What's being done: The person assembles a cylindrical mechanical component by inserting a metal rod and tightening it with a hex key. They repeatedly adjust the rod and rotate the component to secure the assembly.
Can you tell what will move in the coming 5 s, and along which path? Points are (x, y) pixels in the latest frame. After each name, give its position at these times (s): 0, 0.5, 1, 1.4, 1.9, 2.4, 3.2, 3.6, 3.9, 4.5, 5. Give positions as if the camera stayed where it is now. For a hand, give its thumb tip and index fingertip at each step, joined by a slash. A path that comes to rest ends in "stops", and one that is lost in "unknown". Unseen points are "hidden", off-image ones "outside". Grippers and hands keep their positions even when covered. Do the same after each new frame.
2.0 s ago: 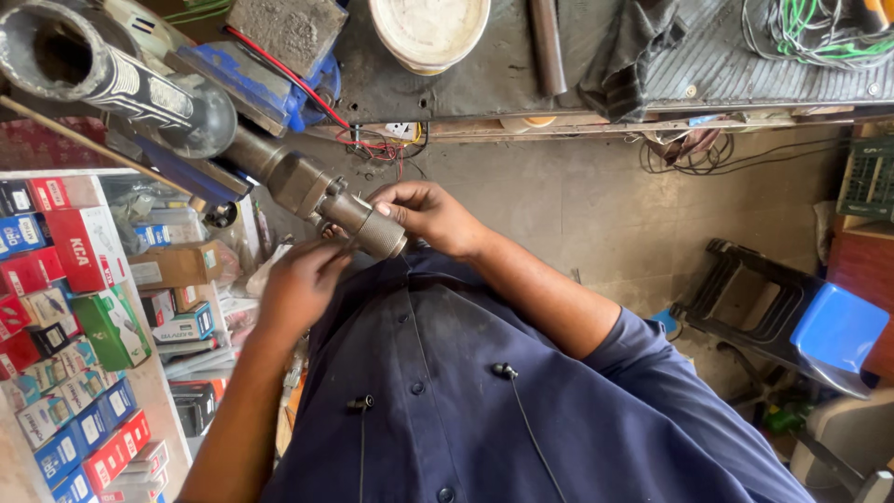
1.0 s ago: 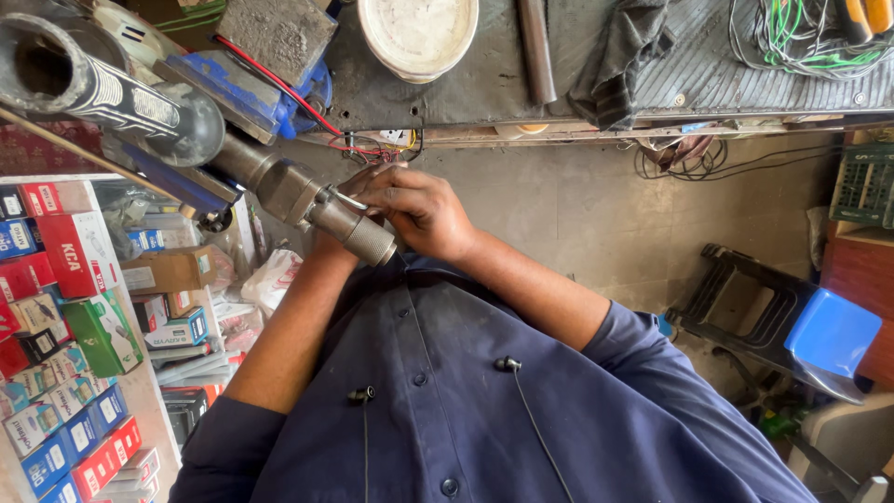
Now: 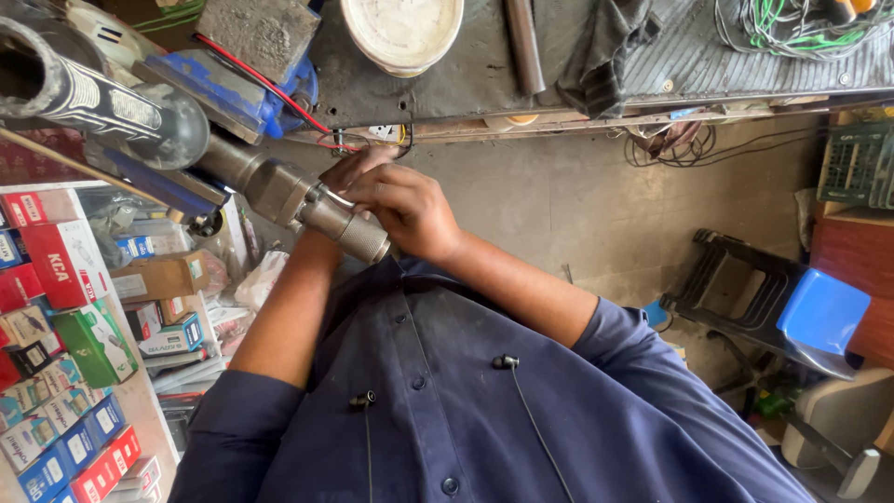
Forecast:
long silver hex key: hidden (310, 268) (317, 263) (325, 254) hidden hidden hidden hidden hidden (324, 256) (311, 270)
left hand: (381, 180)/(383, 165) (291, 306)/(290, 315) (310, 293)/(321, 273) (320, 253)/(322, 238) (359, 222)/(356, 208) (372, 213)/(366, 193) (395, 197)/(396, 175) (389, 195)/(393, 174) (378, 212)/(381, 199) (333, 240)/(337, 231) (296, 297)/(295, 310)
right hand: (368, 208)/(351, 195) (355, 229)/(334, 226) (358, 208)/(344, 217) (355, 216)/(343, 215) (349, 219)/(347, 211) (352, 218)/(352, 209) (356, 214)/(354, 207) (353, 215)/(351, 210) (352, 214)/(347, 210) (350, 212)/(346, 216) (351, 203)/(337, 212)

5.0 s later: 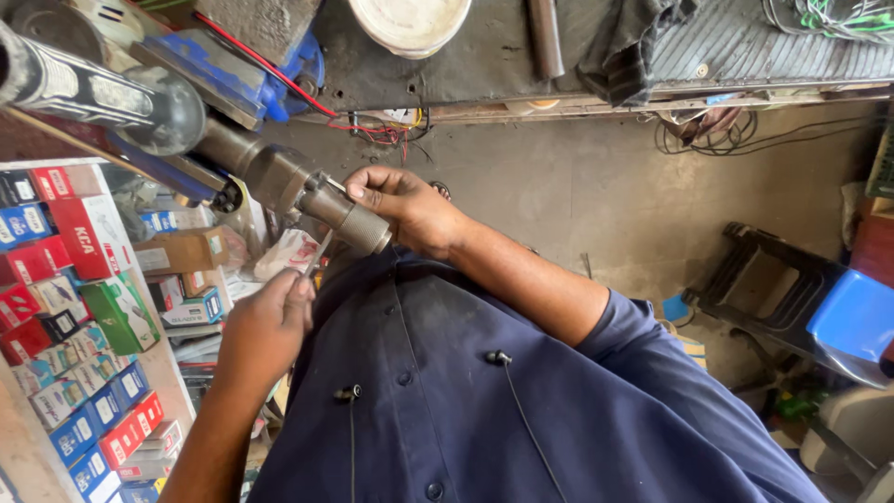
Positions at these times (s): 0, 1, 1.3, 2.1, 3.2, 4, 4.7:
left hand: (303, 281)/(303, 293) (339, 228)/(339, 220) (374, 197)/(374, 169) (345, 219)/(344, 224) (344, 212)/(346, 200) (398, 171)/(401, 151) (369, 201)/(365, 188)
right hand: (358, 188)/(345, 197) (356, 194)/(349, 195) (354, 193)/(352, 191) (360, 170)/(341, 147) (363, 177)/(355, 179) (355, 191)/(354, 187) (354, 180)/(353, 190)

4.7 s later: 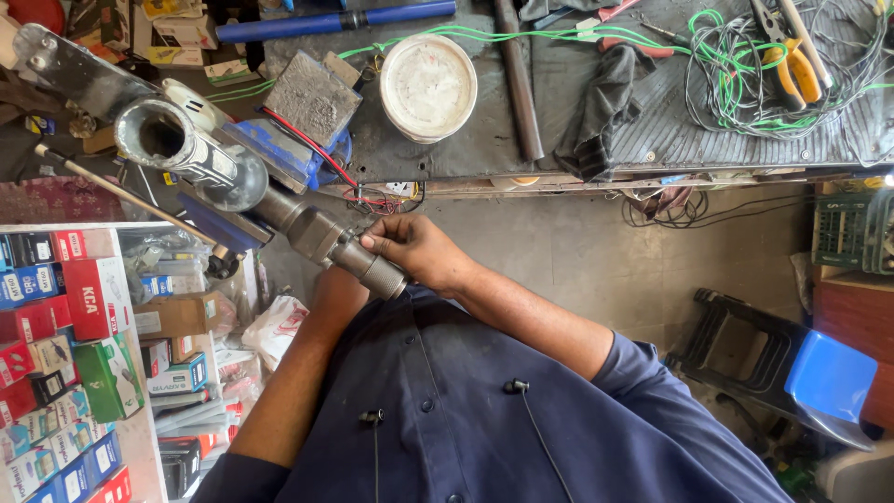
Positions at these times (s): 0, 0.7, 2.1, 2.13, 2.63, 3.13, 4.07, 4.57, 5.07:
left hand: (371, 264)/(366, 252) (381, 259)/(384, 246) outside/(215, 494) outside/(207, 495) outside outside unknown
right hand: (365, 241)/(363, 251) (359, 240)/(358, 251) (379, 272)/(388, 226) (380, 272)/(388, 225) (383, 266)/(388, 220) (381, 264)/(385, 215) (400, 264)/(412, 217) (402, 260)/(422, 214) (396, 264)/(410, 215)

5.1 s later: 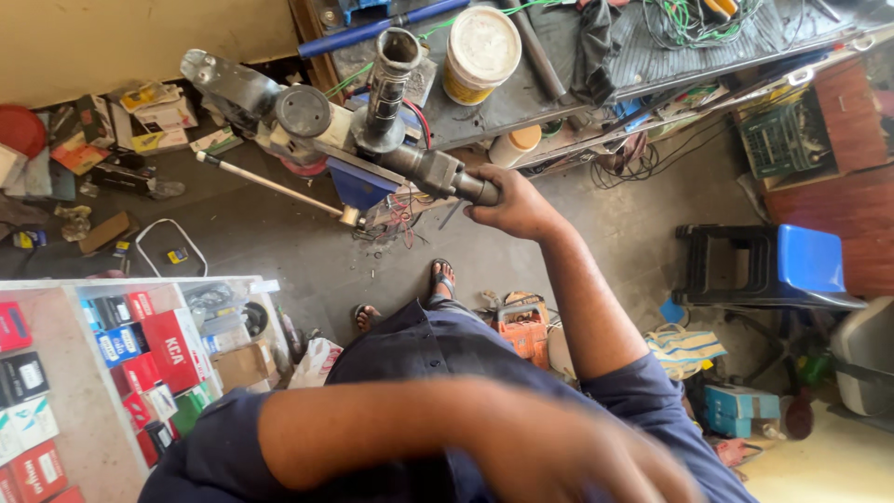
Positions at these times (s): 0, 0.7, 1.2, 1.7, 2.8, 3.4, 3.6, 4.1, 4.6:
long silver hex key: (450, 215) (429, 213) (421, 209) (413, 204) (433, 260) (447, 275) hidden hidden hidden
right hand: (470, 215)/(466, 175) (454, 213)/(455, 177) (447, 187)/(450, 174) (446, 182)/(447, 174) (445, 216)/(451, 186) (458, 220)/(448, 199) (466, 215)/(466, 163) (481, 184)/(460, 202) (459, 205)/(447, 226)

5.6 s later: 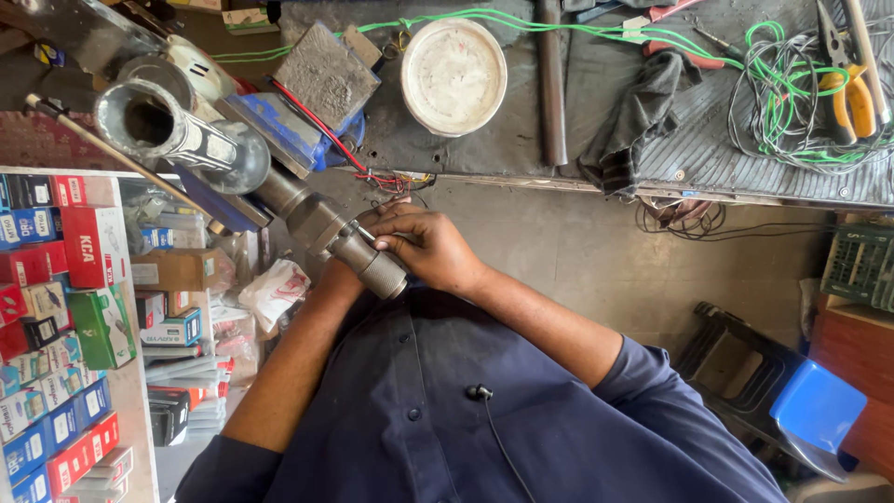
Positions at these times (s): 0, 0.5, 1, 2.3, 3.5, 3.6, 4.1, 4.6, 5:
left hand: (406, 237)/(408, 212) (410, 233)/(414, 207) (399, 250)/(400, 223) (398, 217)/(418, 202) (429, 207)/(431, 154) (431, 206)/(432, 152) (424, 217)/(440, 196) (412, 217)/(415, 223) (401, 211)/(402, 224)
right hand: (378, 245)/(368, 232) (380, 244)/(375, 229) (368, 254)/(362, 240) (347, 282)/(344, 204) (332, 213)/(386, 196) (334, 209)/(386, 192) (324, 197)/(384, 181) (315, 197)/(377, 168) (308, 199)/(369, 177)

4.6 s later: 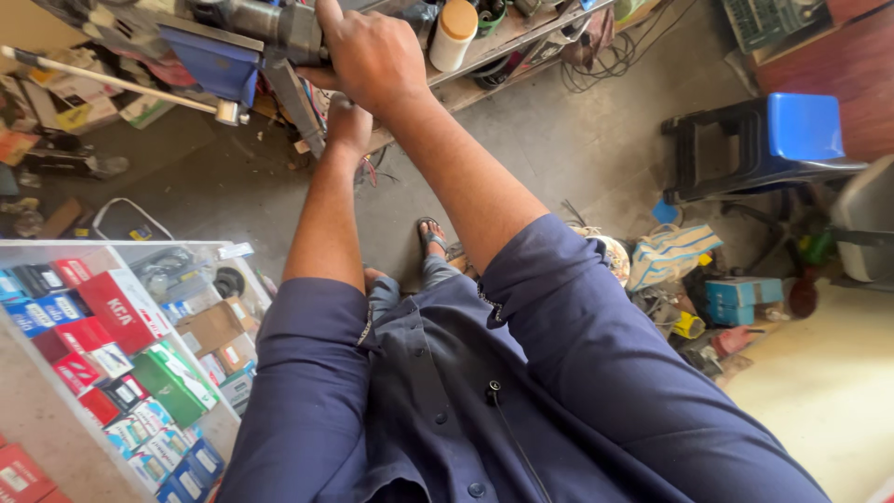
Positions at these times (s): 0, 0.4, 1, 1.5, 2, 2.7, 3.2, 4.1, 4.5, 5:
long silver hex key: hidden hidden hidden hidden (428, 124) outside outside stops
left hand: (378, 52)/(385, 75) (367, 67)/(376, 93) (381, 85)/(358, 43) (388, 119)/(379, 74) (418, 157)/(419, 159) (374, 232)/(370, 231) (424, 195)/(410, 185) outside (599, 2)/outside outside
right hand: (290, 70)/outside (285, 70)/(323, 2) (303, 85)/(334, 36) (322, 95)/(319, 21) (450, 144)/(448, 134) outside outside outside outside outside

